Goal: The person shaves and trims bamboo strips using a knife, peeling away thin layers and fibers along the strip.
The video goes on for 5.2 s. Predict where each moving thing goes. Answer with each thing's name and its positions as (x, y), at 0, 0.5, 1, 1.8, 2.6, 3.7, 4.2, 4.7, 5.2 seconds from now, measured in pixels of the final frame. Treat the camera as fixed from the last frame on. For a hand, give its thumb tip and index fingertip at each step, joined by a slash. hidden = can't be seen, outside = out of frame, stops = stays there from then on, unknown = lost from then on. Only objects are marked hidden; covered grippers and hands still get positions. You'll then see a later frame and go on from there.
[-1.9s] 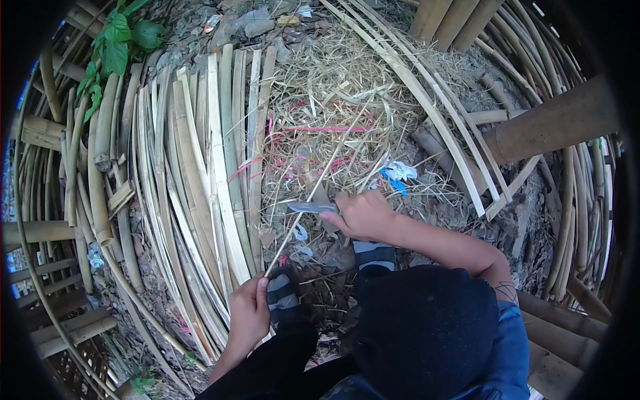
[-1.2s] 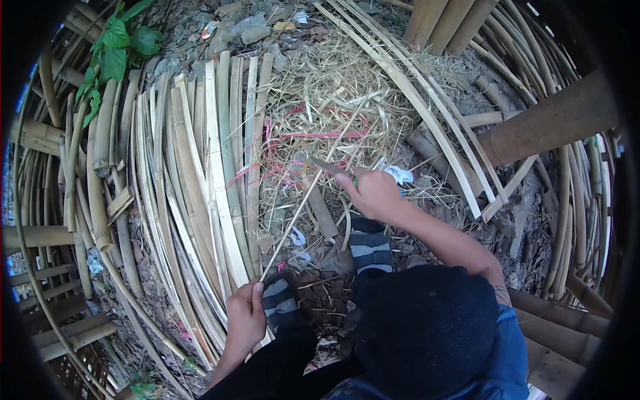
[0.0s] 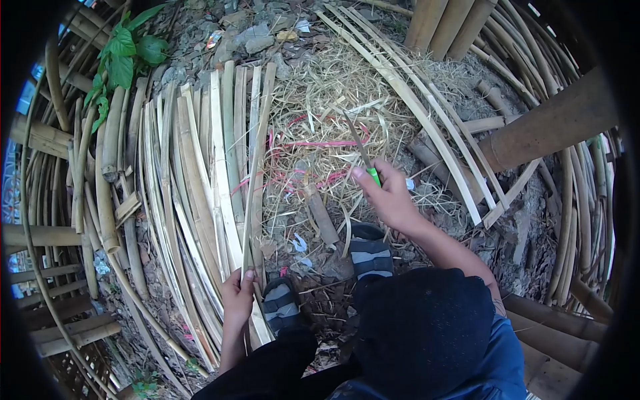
green-handled knife: (365, 158) (419, 91) (546, 252) hidden (385, 213) (508, 162) (495, 148) (482, 166) (481, 195)
long pale bamboo strip: (252, 185) (222, 179) (143, 204) hidden (158, 321) (78, 254) (57, 223) (147, 296) (195, 356)
left hand: (250, 272)/(256, 274) (201, 300)/(223, 306) (164, 356)/(196, 358) unknown
right hand: (357, 174)/(362, 177) (418, 103)/(403, 136) (521, 276)/(529, 269) unknown

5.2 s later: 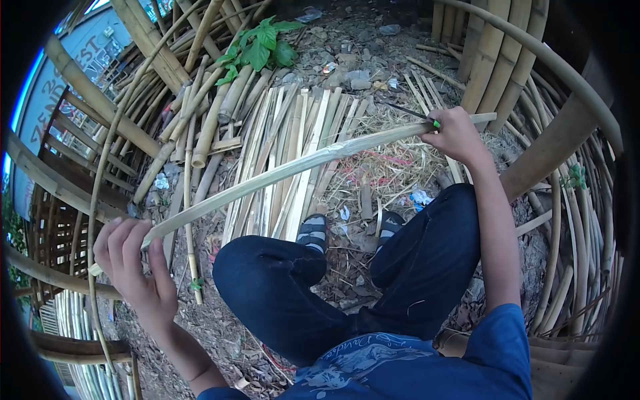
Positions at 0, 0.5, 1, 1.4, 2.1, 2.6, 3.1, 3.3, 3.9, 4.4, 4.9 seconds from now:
green-handled knife: (420, 116) (438, 91) (339, 89) (397, 46) (395, 51) (379, 43) (333, 68) (344, 53) (322, 92) (322, 85) (330, 89)
long pale bamboo strip: (300, 164) (362, 20) (328, 16) (297, 51) (346, 91) (305, 49) (314, 86) (311, 101) (311, 104) (307, 99) (310, 106)
left hand: (151, 237)/(146, 224) (332, 140)/(323, 121) (335, 31)/(322, 31) (288, 75)/(288, 81) (303, 132)/(302, 123) (296, 62)/(298, 76) (300, 112)/(301, 129) (300, 126)/(300, 141) (294, 118)/(298, 137) stops
right hand: (427, 136)/(433, 126) (417, 103)/(435, 108) (316, 94)/(326, 102) (371, 42)/(374, 54) (367, 46)/(363, 56) (375, 38)/(367, 54) (333, 74)/(357, 73) (348, 60)/(369, 68) (325, 96)/(346, 95) (324, 92)/(354, 88) (333, 92)/(366, 88)

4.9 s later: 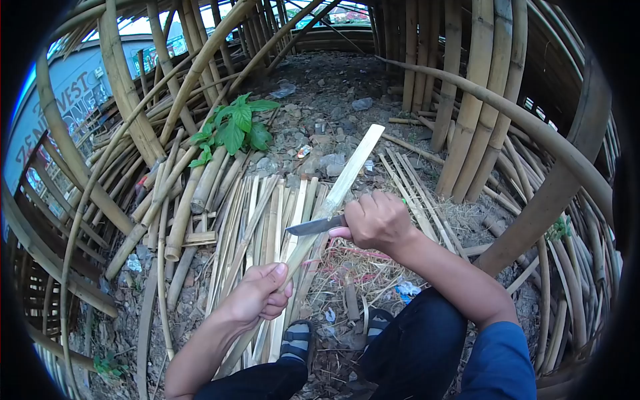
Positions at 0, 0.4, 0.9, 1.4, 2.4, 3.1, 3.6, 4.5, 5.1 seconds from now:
green-handled knife: (324, 225) (321, 217) (314, 216) (313, 215) (292, 237) (301, 232) (307, 226) (368, 170) (310, 221)
long pale bamboo strip: (302, 250) (288, 249) (282, 242) (286, 247) (296, 234) (292, 243) (298, 243) (301, 252) (292, 246)
left hand: (284, 262)/(288, 291) (275, 259)/(281, 286) (267, 255)/(273, 282) (272, 258)/(278, 285) (280, 260)/(293, 262) (288, 263)/(289, 257) (286, 262)/(301, 268) (280, 277)/(297, 287) (273, 260)/(292, 280)
right hand: (327, 230)/(365, 222) (331, 215)/(349, 244) (316, 226)/(339, 220) (313, 227)/(342, 220) (301, 245)/(324, 241) (307, 242)/(330, 238) (315, 237)/(334, 235) (373, 181)/(382, 192) (314, 233)/(337, 229)

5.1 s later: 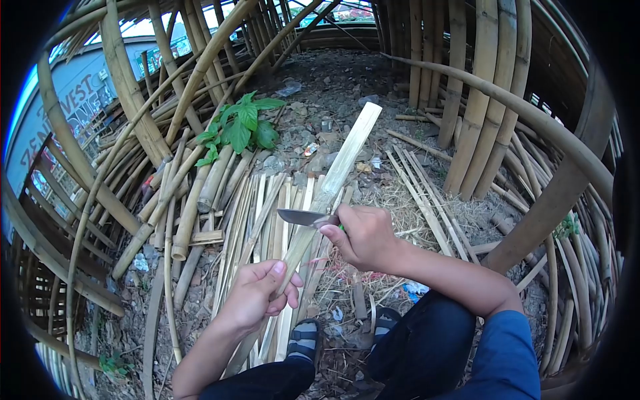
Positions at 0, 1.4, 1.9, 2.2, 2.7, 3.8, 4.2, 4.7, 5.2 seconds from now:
green-handled knife: (316, 219) (347, 193) (329, 219) (332, 221) (343, 217) (451, 154) (344, 207) (339, 208) (400, 162)
long pale bamboo strip: (298, 245) (290, 242) (306, 240) (311, 246) (317, 249) (323, 287) (316, 255) (315, 256) (324, 255)
left hand: (279, 259)/(298, 280) (266, 271)/(282, 294) (284, 269)/(302, 283) (295, 276)/(301, 297) (300, 276)/(308, 299) (300, 308)/(298, 328) (304, 285)/(306, 295) (304, 287)/(298, 293) (298, 293)/(294, 302)
right hand: (320, 232)/(344, 227) (349, 210)/(357, 211) (333, 231)/(354, 228) (334, 230)/(364, 221) (345, 226)/(380, 212) (451, 159)/(454, 182) (354, 215)/(377, 220) (346, 217)/(371, 218) (399, 167)/(413, 182)

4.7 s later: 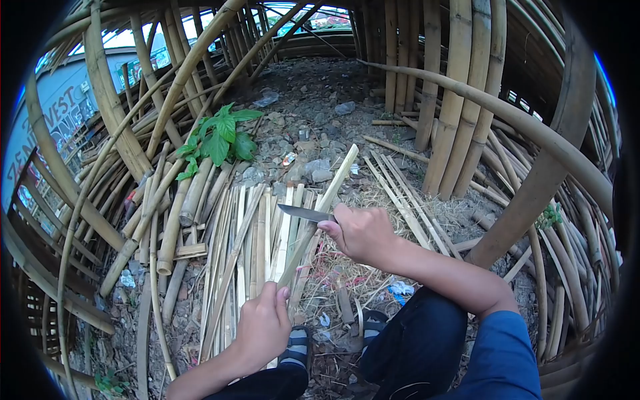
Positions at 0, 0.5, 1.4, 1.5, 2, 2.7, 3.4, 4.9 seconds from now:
green-handled knife: (315, 215) (373, 167) (352, 171) (353, 185) (326, 213) (318, 221) (343, 200) (317, 221)
left hand: (286, 292)/(280, 299) (280, 299)/(277, 307) (282, 291)/(282, 314) (285, 291)/(284, 314) (287, 289)/(285, 312) (284, 290)/(283, 311) (283, 293)/(283, 313) (286, 283)/(292, 308)
right hand: (322, 223)/(347, 222) (372, 171)/(387, 185) (352, 184)/(370, 194) (357, 195)/(371, 205) (331, 226)/(352, 230) (324, 230)/(347, 230) (346, 208)/(369, 210) (327, 229)/(349, 224)

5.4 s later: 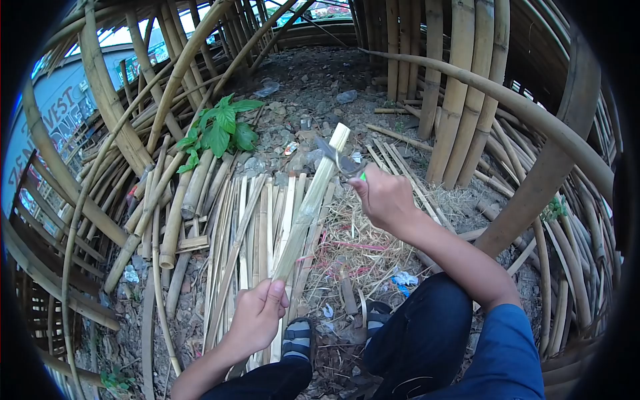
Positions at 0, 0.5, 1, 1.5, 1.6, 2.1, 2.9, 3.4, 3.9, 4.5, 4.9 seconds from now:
green-handled knife: (344, 163) (392, 144) (383, 144) (294, 235) (291, 234) (286, 230) (391, 148) (275, 237) (273, 234) (296, 210) (321, 194)
long pale bamboo strip: (289, 255) (300, 256) (315, 252) (292, 229) (291, 227) (284, 239) (256, 244) (272, 246) (271, 245) (268, 245) (278, 250)
left hand: (282, 283)/(286, 306) (286, 278)/(293, 304) (311, 266)/(322, 272) (291, 250)/(299, 257) (289, 249)/(298, 257) (284, 244)/(294, 260) (253, 261)/(265, 277) (270, 253)/(277, 268) (270, 255)/(279, 269) (265, 257)/(275, 272) (273, 265)/(281, 281)
right hand: (349, 180)/(371, 185) (389, 152)/(368, 180) (368, 153)/(349, 182) (302, 248)/(330, 237) (300, 247)/(329, 234) (294, 242)/(330, 227) (383, 152)/(392, 174) (286, 248)/(310, 245) (284, 246)/(311, 232) (300, 220)/(330, 212) (324, 208)/(352, 201)

